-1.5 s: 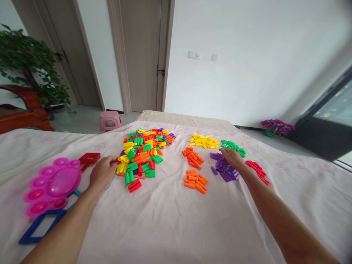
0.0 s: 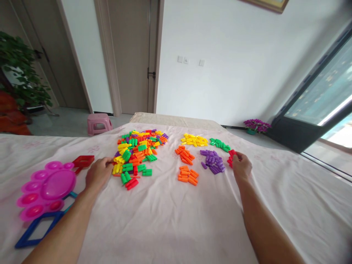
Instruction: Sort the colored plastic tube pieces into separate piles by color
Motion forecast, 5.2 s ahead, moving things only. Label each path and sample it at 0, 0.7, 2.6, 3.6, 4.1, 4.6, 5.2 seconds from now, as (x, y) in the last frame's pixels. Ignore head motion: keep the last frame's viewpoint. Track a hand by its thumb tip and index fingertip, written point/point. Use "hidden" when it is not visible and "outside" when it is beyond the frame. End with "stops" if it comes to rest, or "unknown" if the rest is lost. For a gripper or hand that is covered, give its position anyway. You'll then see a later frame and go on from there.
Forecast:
green tube piece: (147, 172) (147, 172) (219, 144) hidden hidden hidden hidden
green tube piece: (152, 158) (152, 158) (152, 158) (159, 155) hidden hidden hidden
right hand: (234, 155)/(234, 152) (234, 158)/(232, 152) (222, 146)/(222, 141) (162, 157)/(159, 155) unknown

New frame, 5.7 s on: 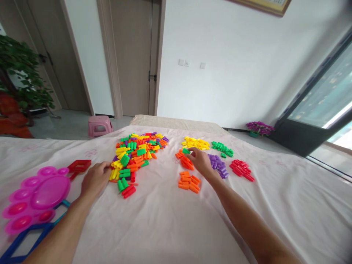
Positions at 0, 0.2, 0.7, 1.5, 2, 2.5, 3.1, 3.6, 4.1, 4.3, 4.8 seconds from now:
green tube piece: (186, 151) (213, 148) hidden hidden hidden hidden hidden hidden hidden hidden hidden
green tube piece: (125, 173) (125, 173) (125, 173) (130, 174) (137, 173) (148, 159) (164, 148) hidden hidden hidden hidden
orange tube piece: hidden hidden hidden hidden hidden hidden (138, 167) (145, 189) (145, 189) (145, 189) (157, 176)
yellow tube piece: (114, 175) (114, 175) (114, 175) (124, 166) (124, 166) (122, 170) stops
left hand: (109, 169)/(112, 166) (109, 169)/(112, 166) (109, 168)/(112, 166) (120, 168)/(119, 169) (119, 169)/(119, 168) (129, 166)/(129, 165) (136, 171)/(136, 172) (108, 161)/(108, 156) (108, 165)/(109, 159) (108, 166)/(111, 161) (111, 166)/(114, 163)
right hand: (186, 155)/(188, 152) (212, 150)/(215, 149) (202, 153)/(200, 150) (133, 178)/(131, 173) (142, 178)/(137, 170) (146, 159)/(147, 165) (163, 149)/(162, 153) unknown

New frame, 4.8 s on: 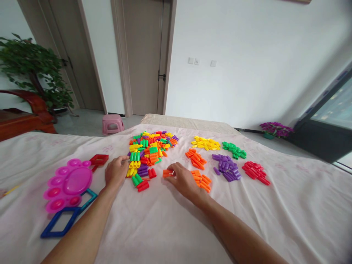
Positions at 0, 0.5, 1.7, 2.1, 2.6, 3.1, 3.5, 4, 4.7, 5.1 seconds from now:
orange tube piece: hidden hidden (166, 162) (182, 160) (182, 160) (184, 156) stops
orange tube piece: hidden hidden (148, 162) (148, 162) (148, 162) (148, 162) (148, 162) (152, 162) (198, 160) (195, 159)
right hand: (167, 178)/(168, 172) (183, 160)/(180, 156) (171, 165)/(169, 159) (198, 158)/(199, 151) (194, 164)/(197, 156) (183, 165)/(179, 164) (163, 166)/(158, 163) (151, 164)/(153, 166) (202, 159)/(198, 158) (202, 160)/(201, 155)

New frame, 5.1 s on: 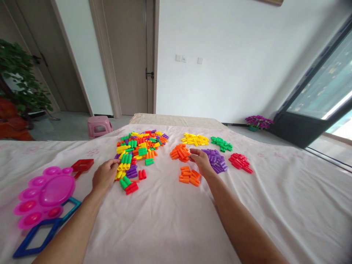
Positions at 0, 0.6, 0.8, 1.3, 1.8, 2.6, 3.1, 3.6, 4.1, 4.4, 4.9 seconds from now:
orange tube piece: (150, 155) (150, 155) (149, 157) (184, 168) (185, 175) (185, 175) (185, 175) hidden hidden hidden hidden
green tube piece: (149, 161) (149, 161) (149, 161) (149, 161) (149, 161) (149, 161) (149, 161) (149, 161) (152, 164) (201, 144) hidden
right hand: (191, 156)/(190, 151) (158, 156)/(155, 150) (153, 158)/(152, 153) (187, 164)/(184, 162) (190, 162)/(186, 164) (200, 157)/(195, 161) (202, 158)/(195, 160) (165, 164)/(160, 161) (154, 166)/(156, 163) (201, 146)/(201, 145) unknown

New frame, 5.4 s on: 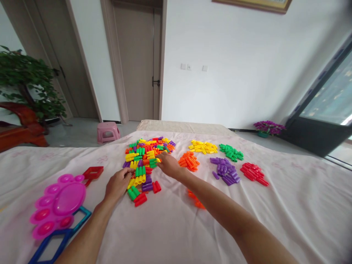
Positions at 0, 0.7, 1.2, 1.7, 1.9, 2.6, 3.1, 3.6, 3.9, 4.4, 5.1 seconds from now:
green tube piece: (153, 163) (146, 171) (176, 165) (234, 157) (233, 157) hidden hidden hidden hidden hidden hidden
orange tube piece: hidden (138, 169) (137, 169) (140, 169) (139, 168) (142, 170) (176, 158) (192, 159) hidden hidden hidden
red tube piece: (156, 187) (156, 187) (156, 187) (156, 187) (156, 187) (156, 187) (156, 187) (156, 187) (156, 187) (156, 187) (224, 156)
left hand: (130, 173)/(133, 172) (138, 171)/(139, 164) (138, 171)/(138, 168) (139, 173)/(138, 166) (138, 171)/(137, 166) (139, 171)/(140, 170) (130, 166)/(135, 168) (129, 168)/(131, 168) stops
right hand: (158, 164)/(155, 159) (148, 172)/(146, 169) (178, 165)/(176, 165) (234, 155)/(234, 154) (236, 154)/(235, 150) (145, 175)/(143, 166) (179, 161)/(176, 154) (197, 163)/(196, 156) (182, 172)/(178, 166) (157, 192)/(155, 188) (221, 157)/(222, 152)

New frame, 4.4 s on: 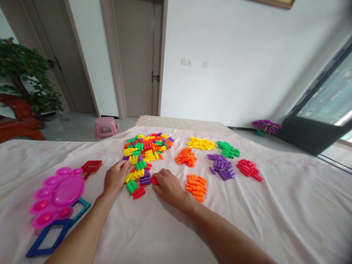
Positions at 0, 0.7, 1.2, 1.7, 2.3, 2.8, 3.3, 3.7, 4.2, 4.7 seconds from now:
red tube piece: (155, 180) (222, 152) (231, 157) (248, 164) hidden hidden hidden hidden hidden hidden
purple tube piece: (145, 180) (145, 180) (145, 180) (145, 180) (145, 180) (145, 180) (145, 180) (145, 180) (186, 150) (224, 160)
right hand: (155, 185)/(154, 182) (219, 153)/(220, 149) (230, 159)/(236, 154) (253, 169)/(258, 162) (245, 163)/(244, 161) (211, 166)/(217, 157) (196, 166)/(192, 161) (147, 185)/(144, 175) (187, 152)/(186, 150) (233, 158)/(233, 152)

